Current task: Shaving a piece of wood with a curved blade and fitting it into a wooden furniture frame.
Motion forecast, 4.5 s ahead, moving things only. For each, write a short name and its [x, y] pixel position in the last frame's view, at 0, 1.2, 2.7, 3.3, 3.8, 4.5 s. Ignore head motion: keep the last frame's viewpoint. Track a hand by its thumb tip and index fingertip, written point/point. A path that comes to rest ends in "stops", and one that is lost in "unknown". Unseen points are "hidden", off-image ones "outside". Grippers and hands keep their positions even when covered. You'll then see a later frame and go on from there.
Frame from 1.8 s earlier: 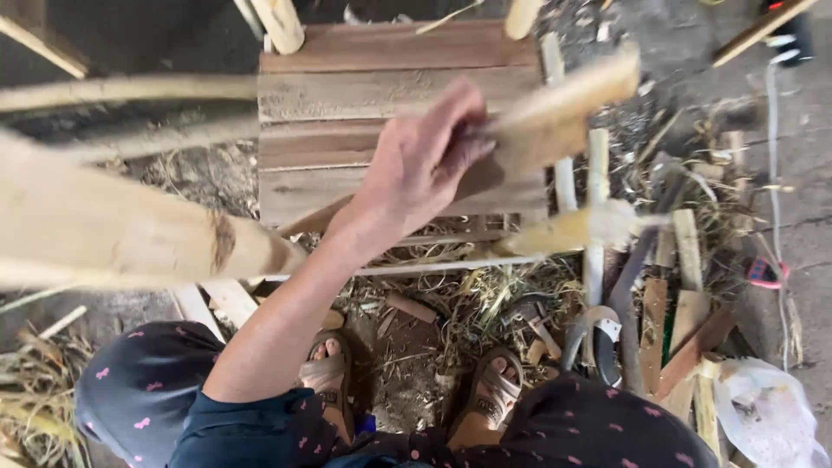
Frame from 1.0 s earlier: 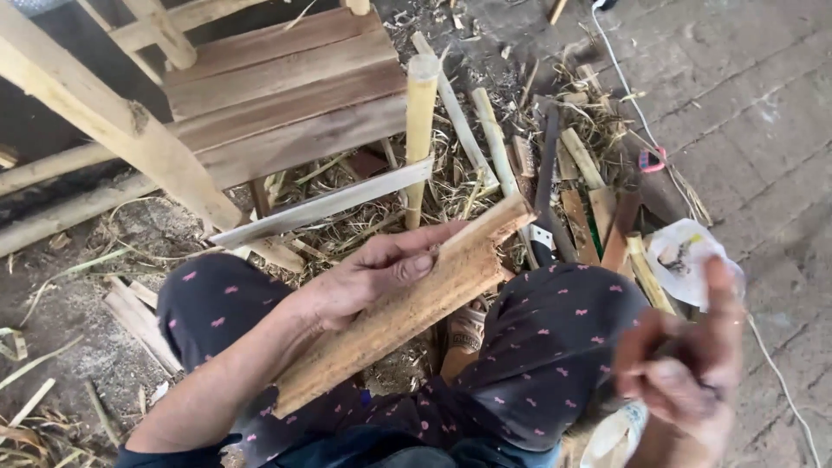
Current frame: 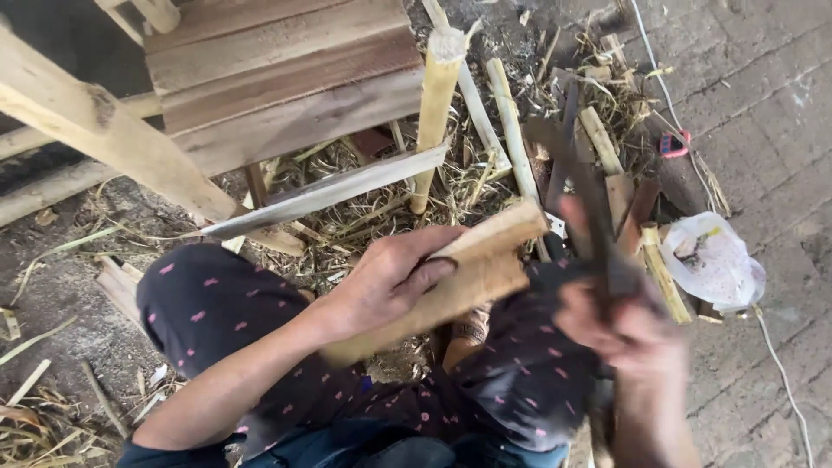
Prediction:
notched wooden plank: [433, 289] [383, 355] [375, 397] [369, 371] [366, 406] [364, 373]
curved sickle blade: [595, 234] [445, 314] [450, 285] [439, 287] [431, 281] [484, 287]
left hand: [453, 276]/[476, 234] [421, 323]/[459, 312] [410, 384]/[452, 331] [391, 381]/[432, 305] [401, 392]/[432, 332] [387, 394]/[426, 293]
right hand: [588, 314]/[570, 210] [458, 392]/[505, 263] [458, 351]/[473, 280] [445, 358]/[464, 270] [439, 344]/[451, 276] [503, 356]/[463, 290]

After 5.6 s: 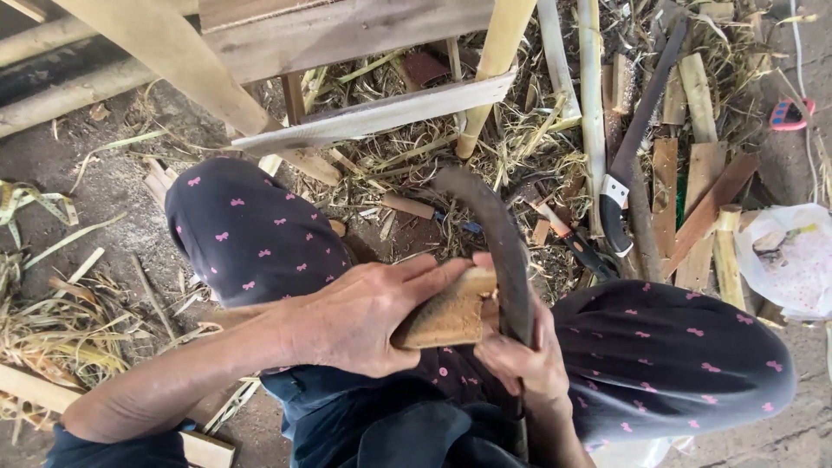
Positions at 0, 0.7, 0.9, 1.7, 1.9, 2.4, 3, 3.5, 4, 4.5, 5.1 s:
notched wooden plank: [383, 313] [394, 316] [394, 319] [396, 327] [389, 329] [385, 317] [374, 318] [374, 318] [373, 319] [374, 318] [387, 322]
curved sickle blade: [512, 266] [550, 261] [541, 262] [544, 264] [529, 251] [541, 260] [550, 265] [540, 266] [537, 264] [536, 263] [528, 257]
left hand: [413, 351]/[472, 266] [400, 345]/[471, 282] [403, 350]/[470, 284] [401, 357]/[462, 308] [416, 352]/[460, 311] [412, 356]/[457, 301] [414, 350]/[452, 286] [416, 346]/[451, 271] [416, 345]/[448, 275] [417, 342]/[452, 271] [413, 347]/[452, 298]
right hand: [499, 353]/[491, 261] [520, 356]/[509, 302] [510, 354]/[506, 316] [510, 353]/[497, 304] [501, 337]/[488, 291] [518, 356]/[505, 262] [517, 361]/[503, 282] [517, 361]/[511, 299] [507, 348]/[496, 279] [508, 349]/[499, 282] [498, 340]/[491, 273]

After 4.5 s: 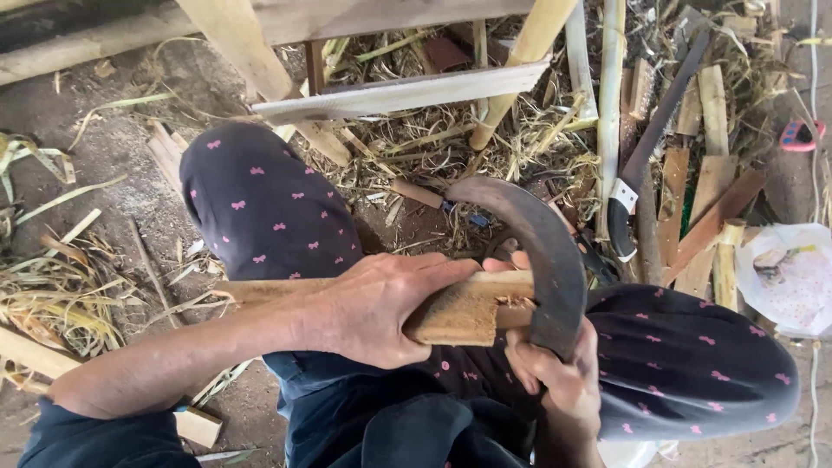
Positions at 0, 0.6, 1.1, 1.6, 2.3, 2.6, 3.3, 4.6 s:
curved sickle blade: [556, 265] [548, 258] [577, 265] [567, 268] [539, 261] [555, 274] [550, 267] [492, 279]
left hand: [430, 337]/[471, 267] [425, 342]/[468, 295] [426, 351]/[474, 286] [425, 347]/[475, 282] [427, 340]/[472, 274] [425, 345]/[472, 282] [427, 342]/[460, 302] [425, 322]/[479, 264]
right hand: [521, 351]/[516, 282] [510, 340]/[507, 272] [536, 353]/[526, 267] [530, 354]/[521, 280] [507, 341]/[510, 272] [524, 355]/[515, 287] [511, 341]/[514, 268] [489, 350]/[548, 238]

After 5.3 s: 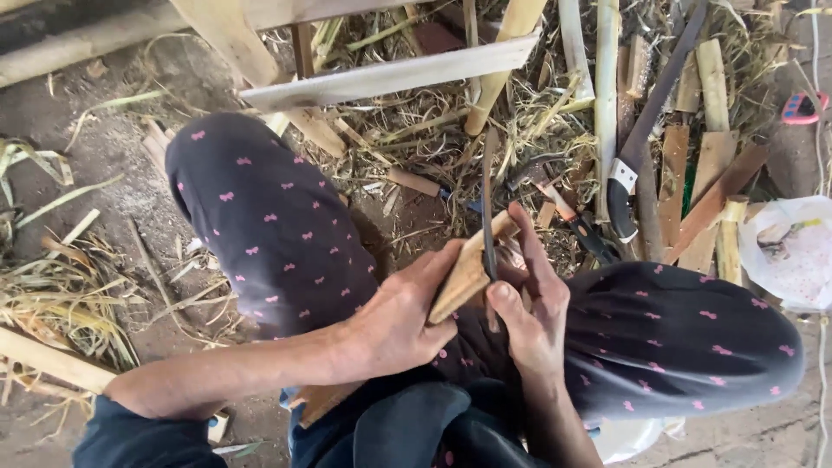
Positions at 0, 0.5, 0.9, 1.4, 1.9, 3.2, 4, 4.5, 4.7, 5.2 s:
notched wooden plank: [406, 321] [386, 290] [390, 301] [412, 332] [414, 329] [379, 325] [388, 323] [381, 307] [391, 304] [378, 334]
curved sickle blade: [489, 234] [587, 249] [491, 267] [504, 226] [554, 253] [476, 225] [489, 208] [486, 216] stops
left hand: [443, 319]/[463, 238] [434, 303]/[438, 199] [421, 332]/[472, 243] [442, 326]/[473, 250] [437, 337]/[485, 310] [416, 326]/[464, 244] [427, 323]/[470, 245] [421, 307]/[471, 236] [429, 309]/[472, 237] [431, 318]/[461, 250]
right hand: [495, 285]/[516, 209] [594, 315]/[538, 223] [496, 341]/[534, 216] [494, 302]/[511, 233] [572, 328]/[521, 230] [477, 285]/[501, 209] [482, 261]/[495, 217] [481, 273]/[506, 206] [482, 263]/[499, 218] [479, 262]/[499, 220]

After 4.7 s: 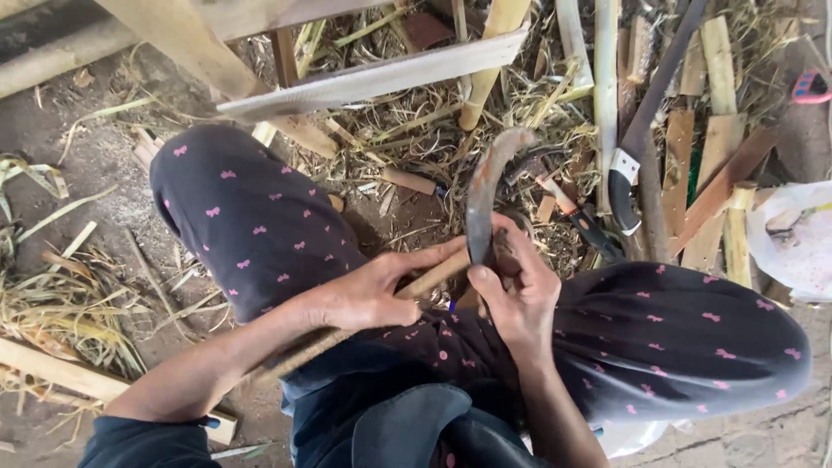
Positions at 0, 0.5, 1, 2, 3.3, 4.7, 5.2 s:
notched wooden plank: [382, 309] [371, 339] [366, 322] [380, 323] [377, 298] [369, 290] [383, 292]
curved sickle blade: [478, 214] [481, 216] [475, 217] [482, 223] [531, 254] [547, 248] [483, 232]
left hand: [421, 314]/[466, 237] [423, 323]/[456, 250] [412, 325]/[462, 245] [417, 318]/[446, 231] [413, 322]/[453, 253] [397, 290]/[443, 233] [401, 307]/[449, 242]
right hand: [475, 265]/[493, 217] [471, 264]/[493, 219] [471, 276]/[489, 217] [477, 280]/[486, 214] [506, 336]/[500, 253] [491, 347]/[508, 221] [476, 296]/[505, 211]

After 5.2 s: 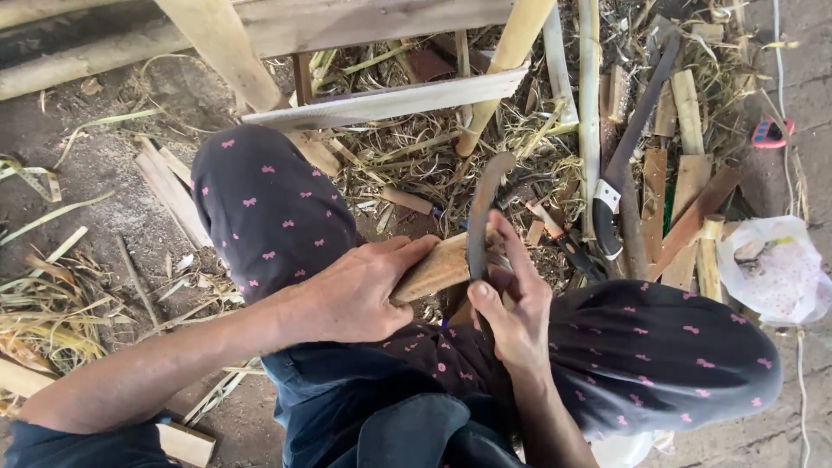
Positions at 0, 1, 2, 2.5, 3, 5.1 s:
notched wooden plank: [387, 289] [405, 305] [440, 258] [426, 87] outside [356, 94]
curved sickle blade: [477, 241] [486, 284] stops
left hand: [405, 302]/[449, 244] [437, 315]/[482, 241] [465, 233]/[506, 238] [447, 130]/[449, 108] outside [200, 144]/[147, 115]
right hand: [475, 289]/[500, 215] [551, 269]/[560, 228] [543, 253]/[544, 245] [530, 252]/[520, 245] [515, 260]/[504, 253] [372, 159]/[352, 44]

